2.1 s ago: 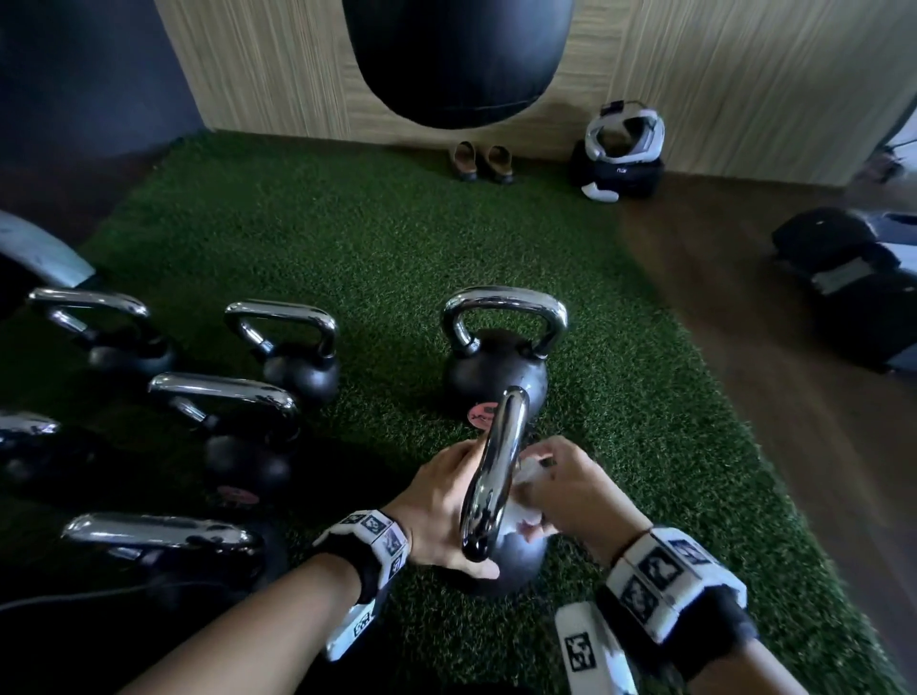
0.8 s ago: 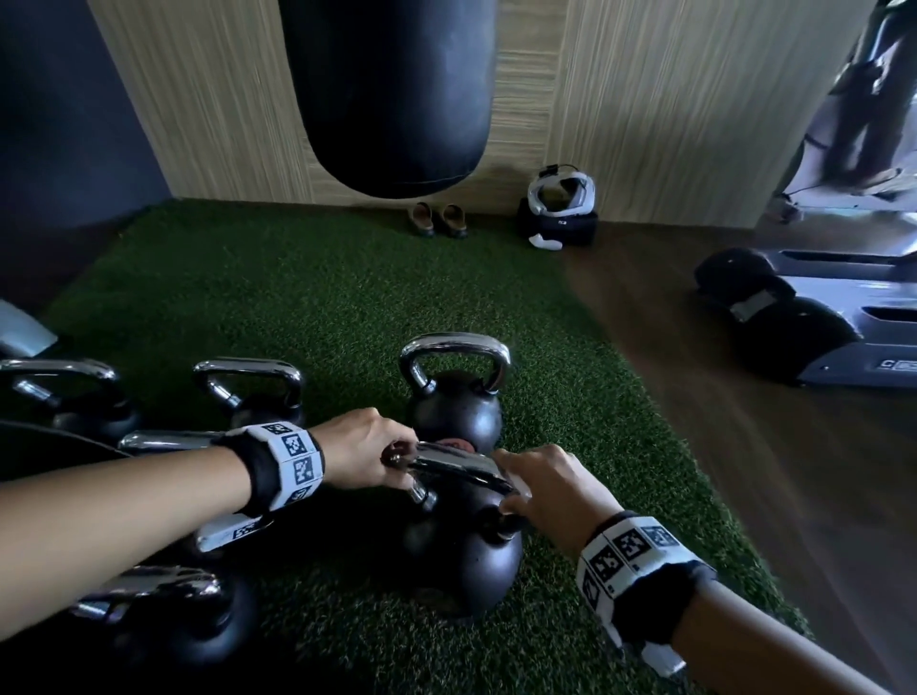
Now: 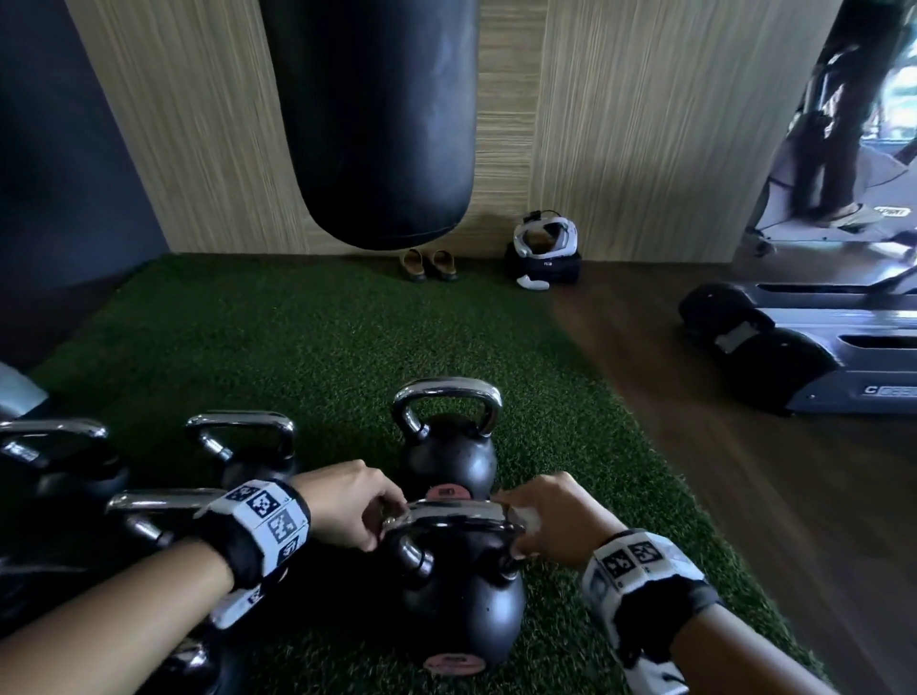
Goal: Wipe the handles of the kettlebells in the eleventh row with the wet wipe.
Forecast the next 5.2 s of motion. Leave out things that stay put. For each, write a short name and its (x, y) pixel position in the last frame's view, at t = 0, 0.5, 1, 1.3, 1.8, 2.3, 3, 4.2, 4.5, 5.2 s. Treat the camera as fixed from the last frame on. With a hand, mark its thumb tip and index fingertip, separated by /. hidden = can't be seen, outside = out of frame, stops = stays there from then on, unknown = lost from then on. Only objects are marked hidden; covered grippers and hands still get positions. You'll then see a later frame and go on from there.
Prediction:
black kettlebell with chrome handle: (461, 588) (434, 499) stops
white wet wipe: (526, 520) (507, 385) (461, 361) (441, 372) (449, 378) (497, 386) (494, 416) (456, 386) (421, 385) (401, 434)
left hand: (374, 538)/(400, 528) (425, 458)/(405, 435) (440, 437)/(435, 413) (438, 430)/(434, 420) (438, 431)/(433, 417) (436, 430)/(432, 417) (421, 433)/(416, 445) (458, 379)/(463, 361) (414, 383)/(422, 358) (401, 430)/(408, 427)
right hand: (515, 550)/(488, 511) (502, 395)/(493, 370) (460, 370)/(456, 349) (453, 374)/(444, 368) (478, 395)/(459, 377) (508, 394)/(495, 387) (495, 427)/(494, 418) (466, 436)/(473, 415) stops

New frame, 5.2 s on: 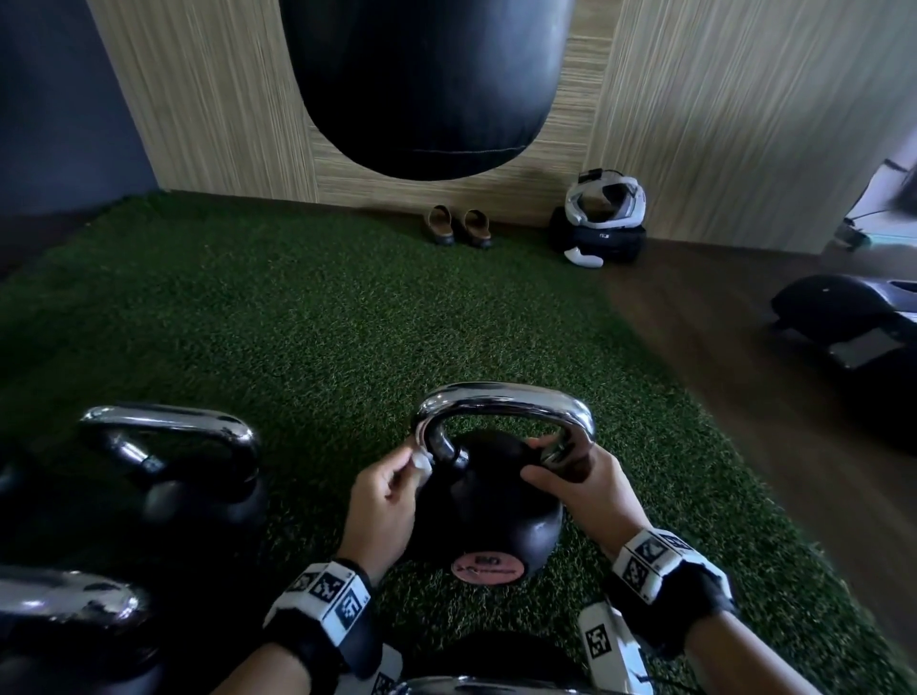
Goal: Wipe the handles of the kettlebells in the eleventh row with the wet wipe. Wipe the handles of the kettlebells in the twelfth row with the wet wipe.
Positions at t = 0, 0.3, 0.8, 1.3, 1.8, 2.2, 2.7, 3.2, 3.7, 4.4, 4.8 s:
white wet wipe: (421, 461) (415, 461) (466, 401) (472, 417) (474, 384) (483, 390) (478, 468) (483, 517) (455, 432) (525, 368) (545, 409)
left hand: (422, 457)/(433, 451) (436, 454)/(444, 462) (473, 408)/(465, 392) (470, 416)/(463, 398) (479, 371)/(474, 354) (485, 383)/(483, 370) (481, 459)/(483, 441) (484, 515)/(486, 488) (446, 422)/(452, 409) (460, 398)/(476, 362) (534, 527)/(492, 423)
right hand: (521, 475)/(531, 447) (521, 476)/(534, 451) (553, 548)/(513, 503) (478, 485)/(494, 435) (479, 476)/(496, 433) (487, 477)/(499, 436) (484, 477)/(494, 434) (483, 479)/(498, 434) (532, 435)/(526, 421) (522, 371)/(528, 350) (542, 407)/(547, 390)

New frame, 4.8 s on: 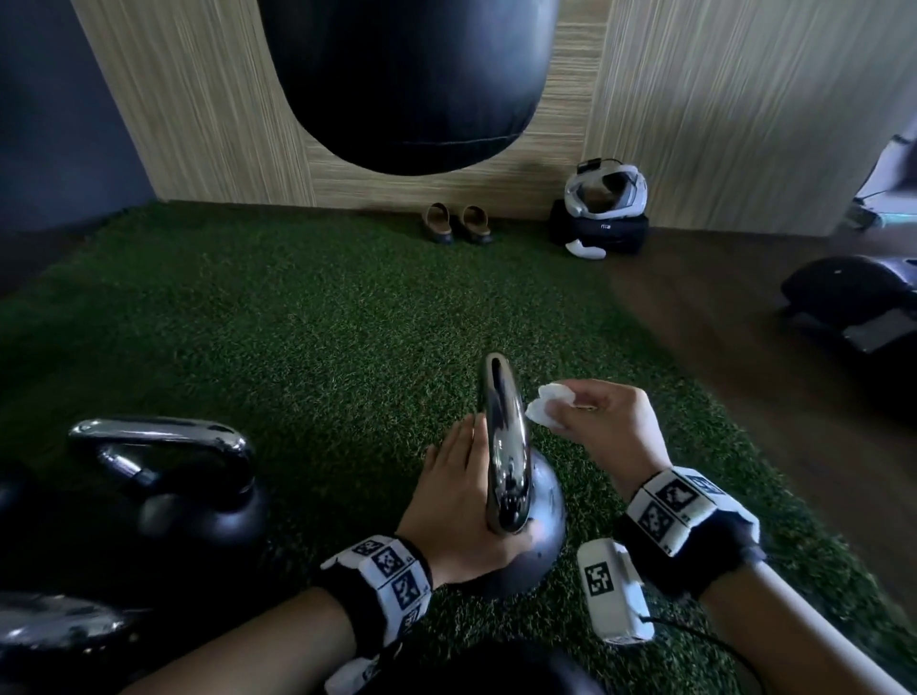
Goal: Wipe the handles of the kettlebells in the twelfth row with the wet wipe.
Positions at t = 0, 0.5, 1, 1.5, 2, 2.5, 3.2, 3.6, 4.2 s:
white wet wipe: (549, 406) (523, 411) (522, 377) (517, 399) (512, 495) (509, 505) (515, 415) (517, 399) (514, 387)
left hand: (541, 530)/(493, 422) (521, 529)/(502, 428) (522, 532)/(491, 435) (518, 531)/(489, 437) (511, 544)/(496, 440) (513, 545)/(497, 447) (510, 541)/(481, 438) stops
right hand: (545, 404)/(550, 386) (509, 416)/(517, 410) (518, 373)/(519, 365) (519, 398)/(513, 378) (503, 505)/(511, 489) (492, 487)/(484, 485) (503, 440)/(496, 430) (496, 418)/(512, 408) (508, 398)/(515, 394)

